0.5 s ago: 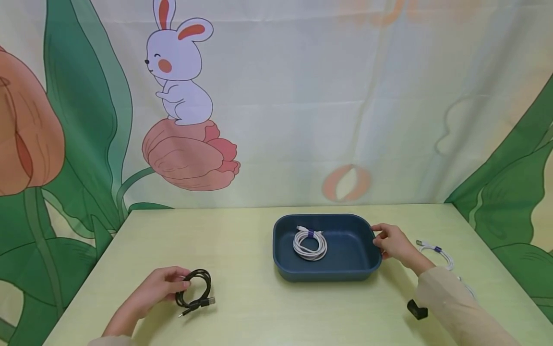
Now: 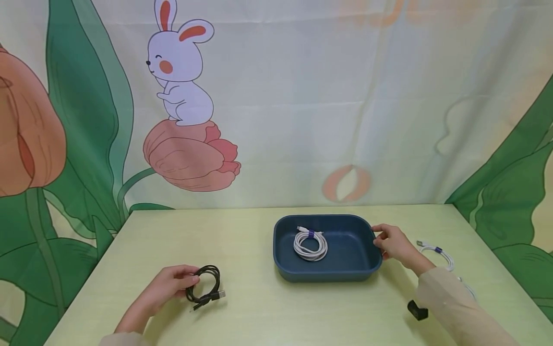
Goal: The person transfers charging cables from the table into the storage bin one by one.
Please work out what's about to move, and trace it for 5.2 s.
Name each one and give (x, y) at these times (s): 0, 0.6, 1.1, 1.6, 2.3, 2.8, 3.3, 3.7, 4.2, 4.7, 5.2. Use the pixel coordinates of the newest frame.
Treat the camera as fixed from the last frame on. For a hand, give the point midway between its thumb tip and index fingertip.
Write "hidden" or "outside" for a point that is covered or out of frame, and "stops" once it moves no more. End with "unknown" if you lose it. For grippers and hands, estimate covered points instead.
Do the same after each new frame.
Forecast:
coiled black charging cable: (204, 286) (213, 279) (220, 276) (229, 273) (243, 265) (252, 261) (263, 260) (274, 256) (285, 253) (294, 250) (302, 246)
left hand: (204, 262) (210, 257) (216, 254) (224, 252) (235, 246) (243, 243) (253, 241) (262, 238) (270, 235) (278, 232) (283, 231)

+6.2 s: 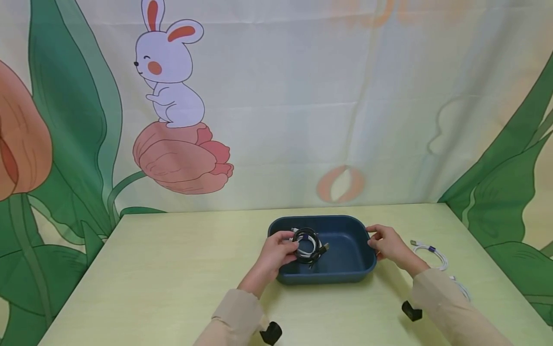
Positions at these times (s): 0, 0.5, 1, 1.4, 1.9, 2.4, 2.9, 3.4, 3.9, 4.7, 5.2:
coiled black charging cable: (308, 246) (311, 245) (316, 245) (320, 244) (323, 246) (327, 245) (330, 244) (333, 243) (335, 243) (334, 241) (339, 239)
left hand: (289, 231) (294, 230) (298, 229) (301, 230) (305, 231) (308, 231) (311, 230) (316, 228) (316, 228) (317, 226) (320, 225)

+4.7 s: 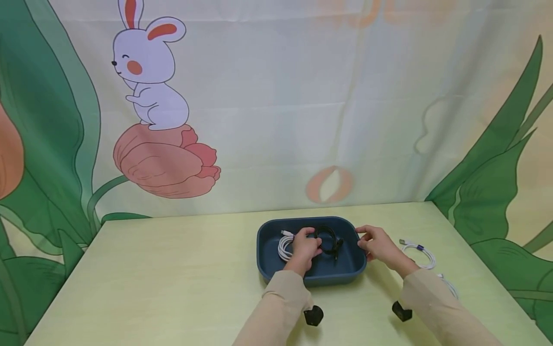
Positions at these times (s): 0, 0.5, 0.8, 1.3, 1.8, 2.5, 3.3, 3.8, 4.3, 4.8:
left hand: (308, 227) (310, 226) (311, 227) (311, 227) (309, 229) (312, 232) (316, 234) (317, 237) (312, 235) (306, 229)

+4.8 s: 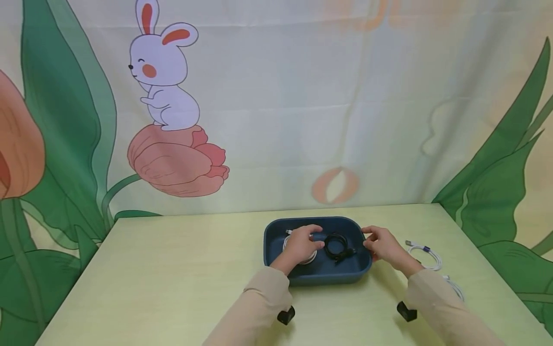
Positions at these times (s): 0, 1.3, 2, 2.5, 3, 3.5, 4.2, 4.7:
left hand: (312, 228) (290, 222) (279, 222) (273, 222) (265, 224) (262, 227) stops

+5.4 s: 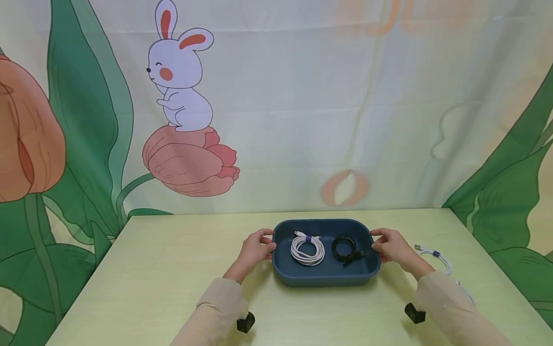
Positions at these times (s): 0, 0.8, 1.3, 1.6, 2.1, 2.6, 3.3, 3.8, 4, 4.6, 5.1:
right hand: (354, 231) (364, 232) (373, 234) (378, 236) (384, 237) (392, 239) (401, 241) (405, 242) (408, 242) (412, 245) (415, 245)

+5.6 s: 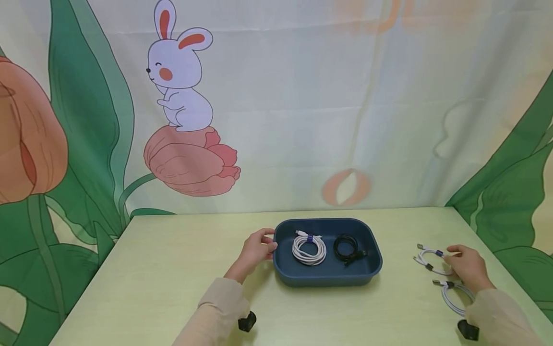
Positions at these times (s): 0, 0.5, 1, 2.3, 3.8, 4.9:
thin white cable with purple and black ties: (437, 261) (437, 261) (437, 261) (436, 262) (429, 258) (419, 248)
right hand: (421, 244) (423, 245) (424, 246) (423, 250) (416, 244) (404, 236)

